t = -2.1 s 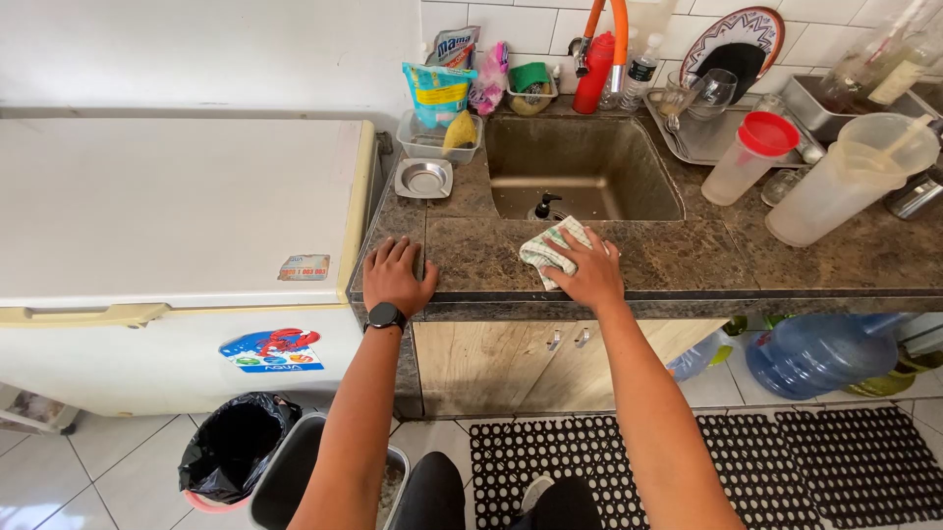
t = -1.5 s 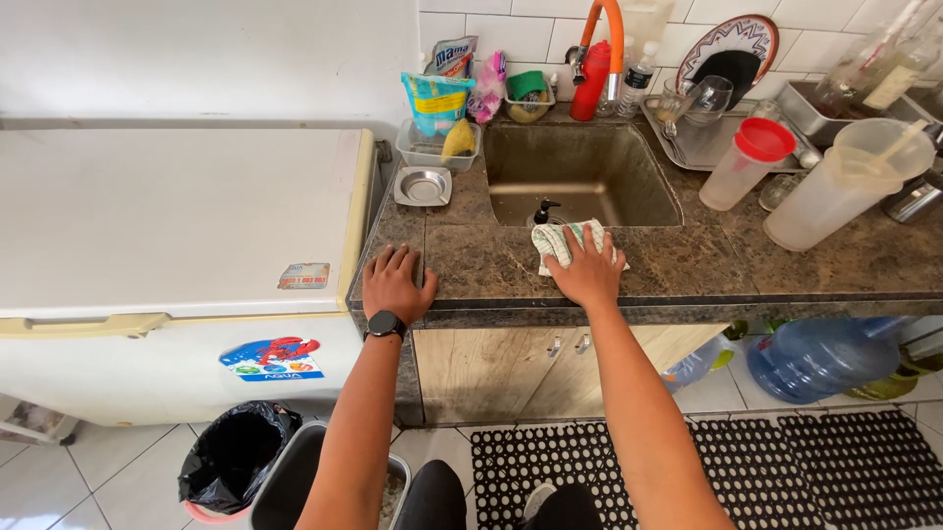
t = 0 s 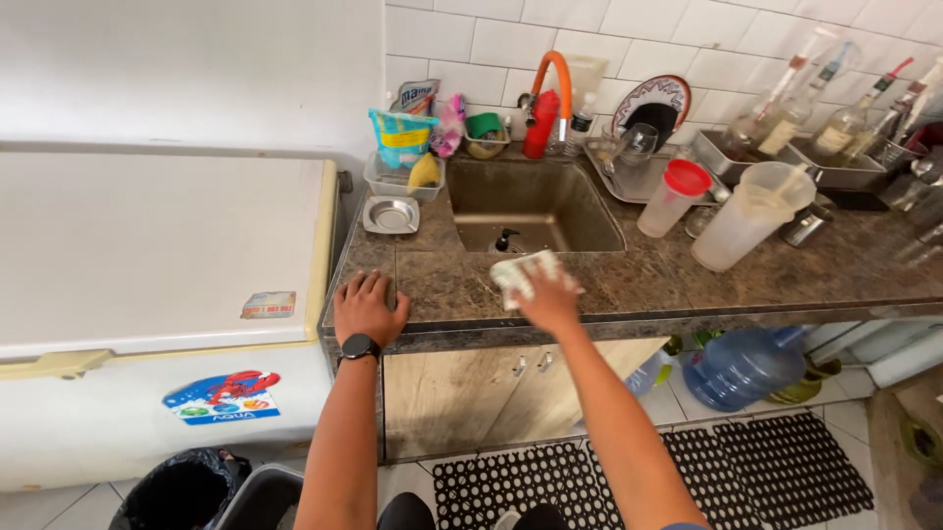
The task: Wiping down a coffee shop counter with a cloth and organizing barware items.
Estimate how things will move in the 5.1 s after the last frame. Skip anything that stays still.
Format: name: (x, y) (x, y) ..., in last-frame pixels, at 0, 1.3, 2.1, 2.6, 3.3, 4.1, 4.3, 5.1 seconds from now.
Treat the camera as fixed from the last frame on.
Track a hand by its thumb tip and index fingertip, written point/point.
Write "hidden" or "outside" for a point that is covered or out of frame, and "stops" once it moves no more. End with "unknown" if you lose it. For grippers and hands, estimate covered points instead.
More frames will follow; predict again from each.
white and green checked cloth: (529, 278) (548, 274) (521, 281) (422, 299) (421, 283) (375, 290) (414, 282) (409, 277)
left hand: (398, 293)/(388, 280) (400, 291)/(388, 279) (395, 293)/(386, 284) (404, 296)/(387, 276) (460, 297)/(448, 269) (421, 298)/(397, 269) (455, 298)/(442, 267) (445, 277)/(424, 261)
right hand: (510, 290)/(522, 264) (522, 283)/(535, 257) (495, 284)/(517, 267) (520, 264)/(538, 255) (539, 272)/(552, 257) (551, 278)/(562, 264) stops

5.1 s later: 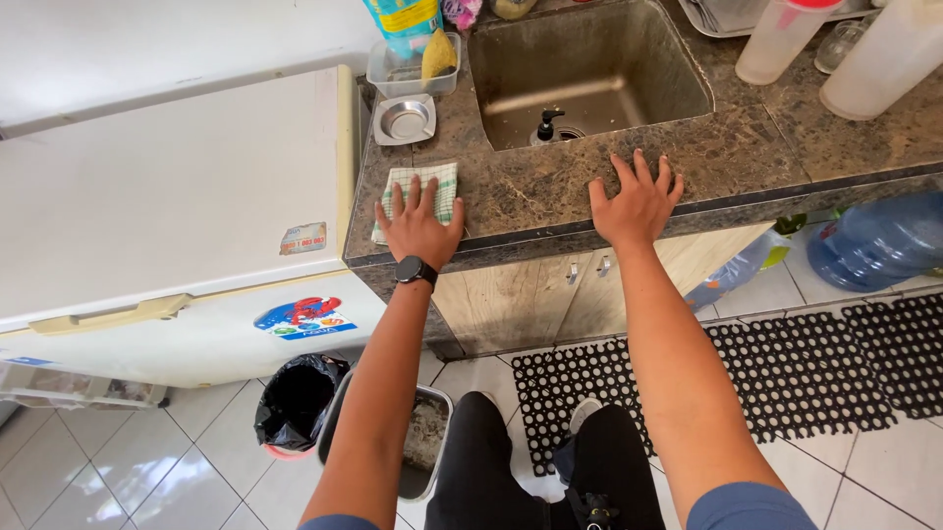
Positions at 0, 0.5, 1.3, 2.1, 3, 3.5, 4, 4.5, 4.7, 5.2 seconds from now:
white and green checked cloth: (418, 202) (421, 204) (446, 211) (435, 212) (437, 209) (425, 201) (431, 202) (453, 208) stops
left hand: (457, 197)/(434, 179) (458, 200)/(437, 181) (479, 232)/(477, 204) (478, 227)/(461, 197) (478, 225)/(461, 195) (462, 199)/(445, 185) (425, 168)/(438, 172) (503, 247)/(481, 196) (501, 240)/(478, 198) (489, 230)/(472, 194)

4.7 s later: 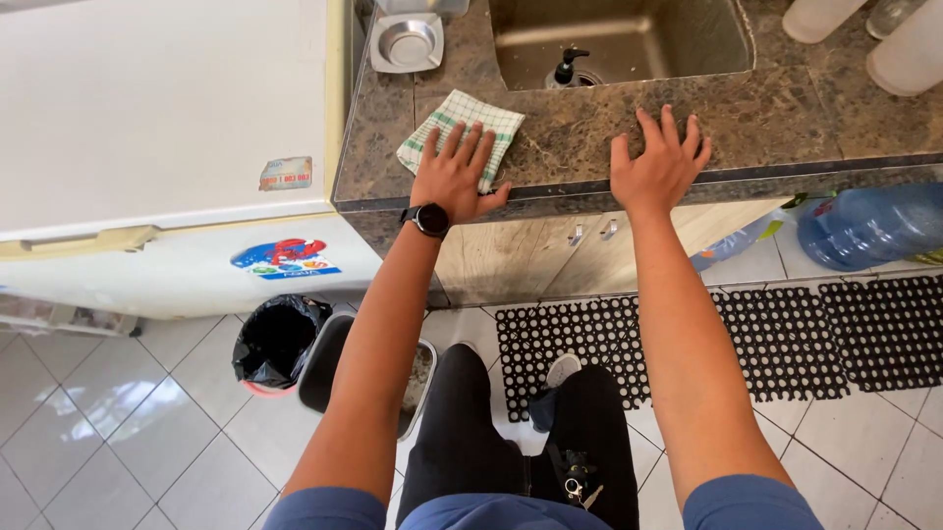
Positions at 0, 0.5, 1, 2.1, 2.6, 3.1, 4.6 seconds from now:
left hand: (511, 181)/(491, 130) (500, 169)/(485, 125) (498, 164)/(486, 123) (500, 166)/(474, 118) (507, 175)/(493, 126) (500, 161)/(491, 123) (507, 161)/(483, 120)

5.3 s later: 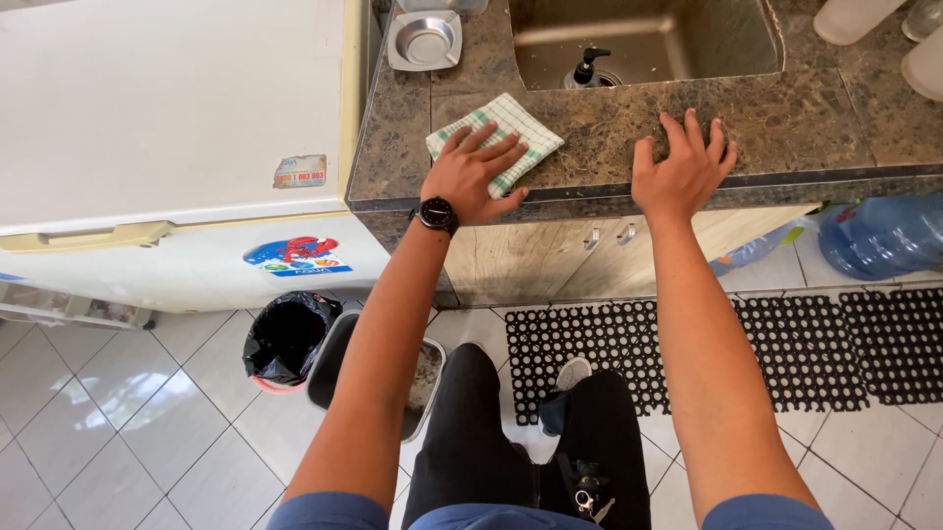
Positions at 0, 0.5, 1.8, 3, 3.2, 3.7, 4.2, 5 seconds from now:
white and green checked cloth: (495, 141) (491, 142) (472, 132) (494, 142) (491, 141) stops
left hand: (527, 190)/(526, 143) (526, 192)/(523, 142) (523, 170)/(497, 119) (526, 170)/(514, 134) (523, 169)/(510, 133) (520, 168)/(503, 134) stops

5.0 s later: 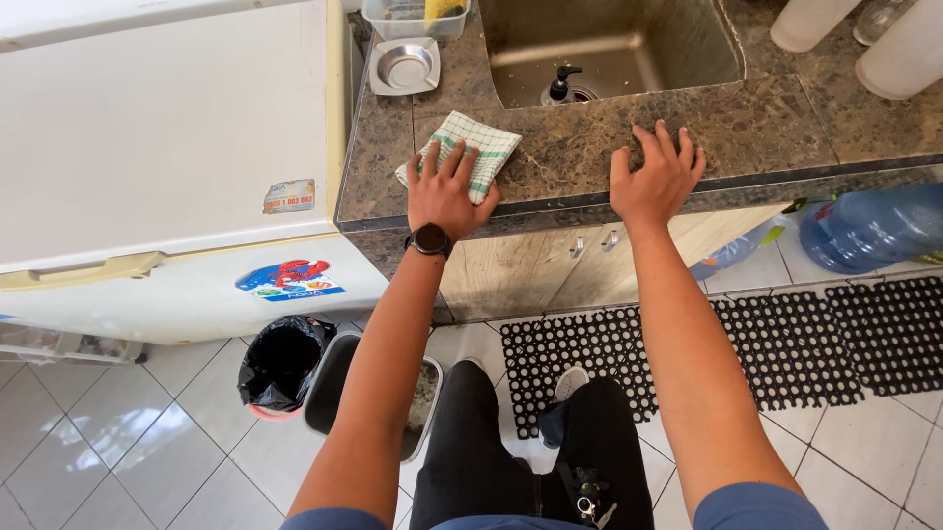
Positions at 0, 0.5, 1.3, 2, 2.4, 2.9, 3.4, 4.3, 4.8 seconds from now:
white and green checked cloth: (460, 156) (458, 154) (456, 151) (456, 151) (456, 150) (457, 149) (474, 142) (457, 159) (590, 139)
left hand: (490, 181)/(475, 148) (490, 179)/(473, 145) (499, 183)/(482, 131) (498, 179)/(481, 138) (497, 178)/(480, 138) (493, 172)/(470, 135) (491, 202)/(481, 143) (398, 163)/(379, 151) (408, 178)/(392, 148)
right hand: (625, 149)/(634, 128) (624, 147)/(633, 127) (622, 151)/(629, 130) (622, 148)/(631, 127) (623, 148)/(632, 126) (624, 146)/(634, 125) (581, 140)/(611, 110) (424, 191)/(433, 146) (538, 153)/(566, 115)

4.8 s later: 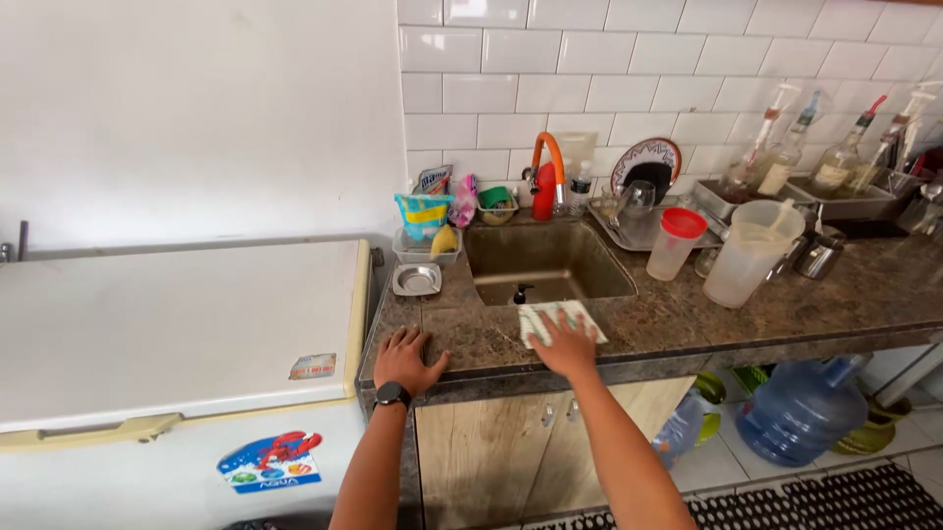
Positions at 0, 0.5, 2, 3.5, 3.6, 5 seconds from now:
white and green checked cloth: (560, 324) (581, 320) (503, 346) (595, 285) (594, 283) (617, 300)
left hand: (445, 351)/(428, 334) (440, 344)/(429, 333) (432, 345)/(421, 336) (445, 319)/(436, 306) (446, 320)/(438, 307) (474, 310)/(461, 289)
right hand: (528, 334)/(540, 312) (551, 326)/(562, 307) (488, 371)/(484, 343) (574, 295)/(579, 281) (574, 294)/(578, 279) (596, 312)/(598, 296)

